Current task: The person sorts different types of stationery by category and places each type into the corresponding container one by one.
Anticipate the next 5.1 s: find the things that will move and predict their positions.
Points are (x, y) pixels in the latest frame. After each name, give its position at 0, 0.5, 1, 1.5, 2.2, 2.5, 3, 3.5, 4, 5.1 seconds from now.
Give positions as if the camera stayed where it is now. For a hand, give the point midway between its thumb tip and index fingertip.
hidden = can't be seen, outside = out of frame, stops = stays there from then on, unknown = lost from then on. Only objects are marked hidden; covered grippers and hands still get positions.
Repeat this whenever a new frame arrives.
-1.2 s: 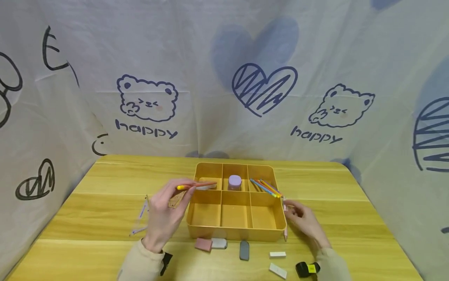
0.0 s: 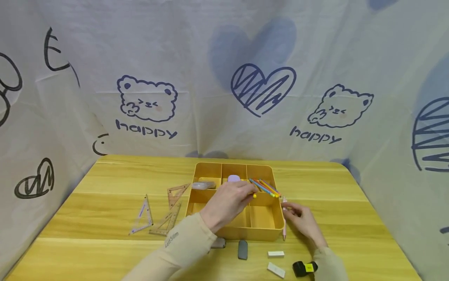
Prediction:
pink pen: (284, 219) (284, 219) (284, 219) (284, 219) (284, 219) (285, 219) (286, 222) (288, 219) (292, 214) (297, 192)
left hand: (253, 194) (257, 196) (220, 183) (196, 186) (196, 187) unknown
right hand: (278, 204) (277, 205) (278, 205) (280, 202) (281, 202) (282, 202) (284, 205) (286, 202) (293, 196) (303, 184)

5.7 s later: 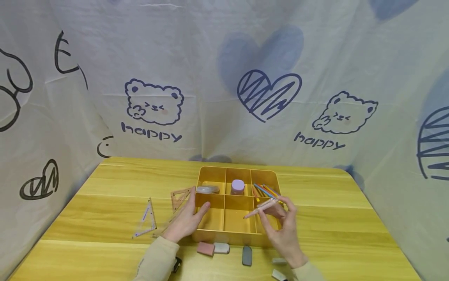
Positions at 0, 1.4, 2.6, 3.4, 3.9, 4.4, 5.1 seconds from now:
pink pen: (261, 208) (245, 226) (237, 221) stops
right hand: (265, 200) (240, 226) (275, 202) (283, 207) (282, 211) (282, 212) (283, 214)

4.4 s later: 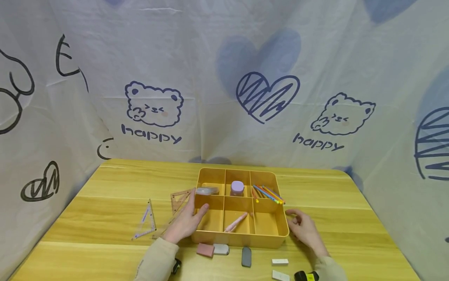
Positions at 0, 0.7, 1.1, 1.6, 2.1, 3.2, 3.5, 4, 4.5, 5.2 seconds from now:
yellow and black pen: hidden hidden hidden hidden hidden (289, 226) (289, 227) (289, 227) (289, 226) (290, 215)
right hand: (281, 213) (282, 215) (283, 215) (283, 216) (283, 216) (284, 219) (284, 221) (284, 223) (283, 222) (284, 216)

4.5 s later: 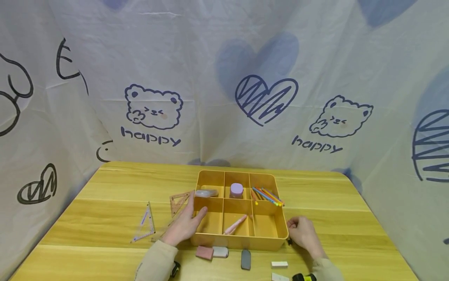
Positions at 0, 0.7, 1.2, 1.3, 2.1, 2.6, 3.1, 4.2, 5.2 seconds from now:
yellow and black pen: (288, 229) (290, 218) (295, 214) (295, 214) (296, 214) (296, 214) (298, 214) (320, 202) (313, 194)
right hand: (283, 224) (283, 219) (286, 217) (286, 217) (285, 217) (285, 217) (285, 217) (299, 199) (300, 194)

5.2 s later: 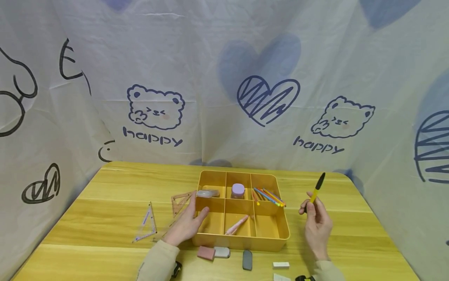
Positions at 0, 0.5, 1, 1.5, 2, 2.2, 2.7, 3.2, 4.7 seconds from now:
yellow and black pen: (314, 194) (305, 193) (258, 214) (248, 227) (247, 230) (239, 229) stops
right hand: (301, 194) (304, 196) (257, 215) (240, 225) (239, 228) (238, 231) (249, 236) (244, 251) (245, 259)

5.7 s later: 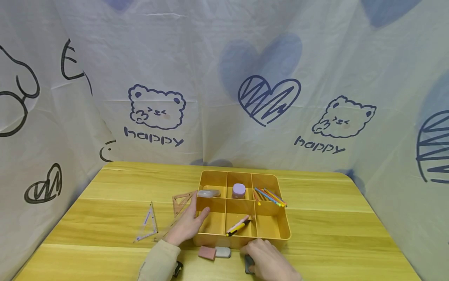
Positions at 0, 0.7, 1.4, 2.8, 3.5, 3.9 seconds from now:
right hand: (246, 259) (243, 258) (242, 257) (242, 263) (239, 260) (238, 255)

